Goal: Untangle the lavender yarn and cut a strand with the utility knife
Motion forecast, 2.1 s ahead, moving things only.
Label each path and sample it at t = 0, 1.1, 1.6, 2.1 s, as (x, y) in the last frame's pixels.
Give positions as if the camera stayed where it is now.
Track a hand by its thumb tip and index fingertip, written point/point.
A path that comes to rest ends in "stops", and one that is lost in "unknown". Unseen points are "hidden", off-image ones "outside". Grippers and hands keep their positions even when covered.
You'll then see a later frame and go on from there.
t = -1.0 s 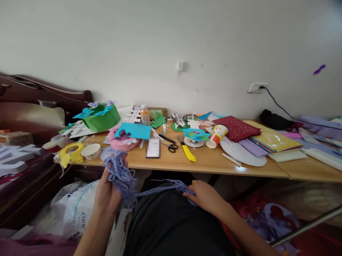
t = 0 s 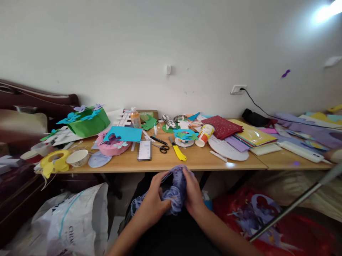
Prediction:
lavender yarn bundle: (174, 193) (141, 198) (144, 202) (141, 197)
right hand: (182, 171)/(176, 167) (177, 166)/(178, 169) (159, 200)/(159, 190) (183, 170)/(181, 174)

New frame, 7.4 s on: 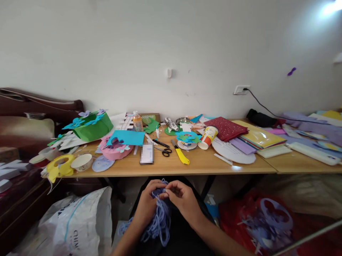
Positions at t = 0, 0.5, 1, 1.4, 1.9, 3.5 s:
lavender yarn bundle: (159, 217) (161, 213) (153, 209) (155, 212) (153, 211) (146, 191)
left hand: (168, 193)/(167, 187) (166, 192)/(164, 193) (157, 187)/(154, 191) (160, 190)/(160, 189) (159, 188)/(160, 189) (158, 173)/(154, 175)
right hand: (166, 190)/(167, 190) (168, 192)/(167, 194) (157, 162)/(148, 159) (152, 161)/(145, 156) (149, 161)/(145, 153) (164, 179)/(161, 173)

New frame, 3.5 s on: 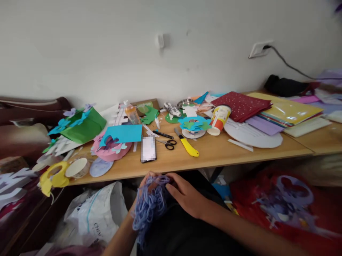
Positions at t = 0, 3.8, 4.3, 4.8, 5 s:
lavender yarn bundle: (150, 204) (134, 184) (90, 172) (84, 126) (106, 133)
left hand: (161, 179)/(157, 180) (129, 139)/(132, 144) unknown
right hand: (169, 187)/(165, 177) (182, 183)/(186, 173) (209, 174)/(212, 184) (245, 161)/(241, 168) (196, 182)/(189, 187)

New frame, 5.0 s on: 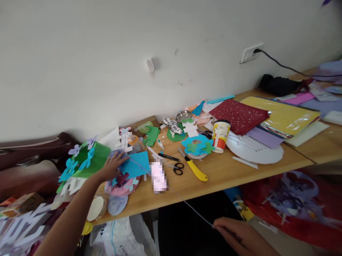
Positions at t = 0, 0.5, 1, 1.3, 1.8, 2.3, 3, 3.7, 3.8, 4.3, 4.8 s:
yellow utility knife: (195, 169) (195, 169) (195, 169) (194, 168) (190, 186) (183, 222) (175, 203) (166, 197) (164, 191) (161, 191) (162, 182)
left hand: (119, 163)/(125, 158) (168, 201)/(174, 198) (164, 189)/(165, 187) (170, 199)/(174, 197) (151, 224)/(155, 217) (152, 225)/(159, 223) (149, 207)/(155, 204) (145, 200)/(151, 204) (146, 199)/(151, 203) (147, 196)/(153, 200) (143, 193)/(148, 200)
right hand: (216, 228)/(210, 229) outside outside (199, 181)/(197, 175) (194, 189)/(185, 176) (177, 214)/(170, 218) (173, 211)/(162, 204) (162, 197)/(160, 196) (161, 193)/(159, 191) (155, 194)/(157, 191) (157, 184)/(160, 180)

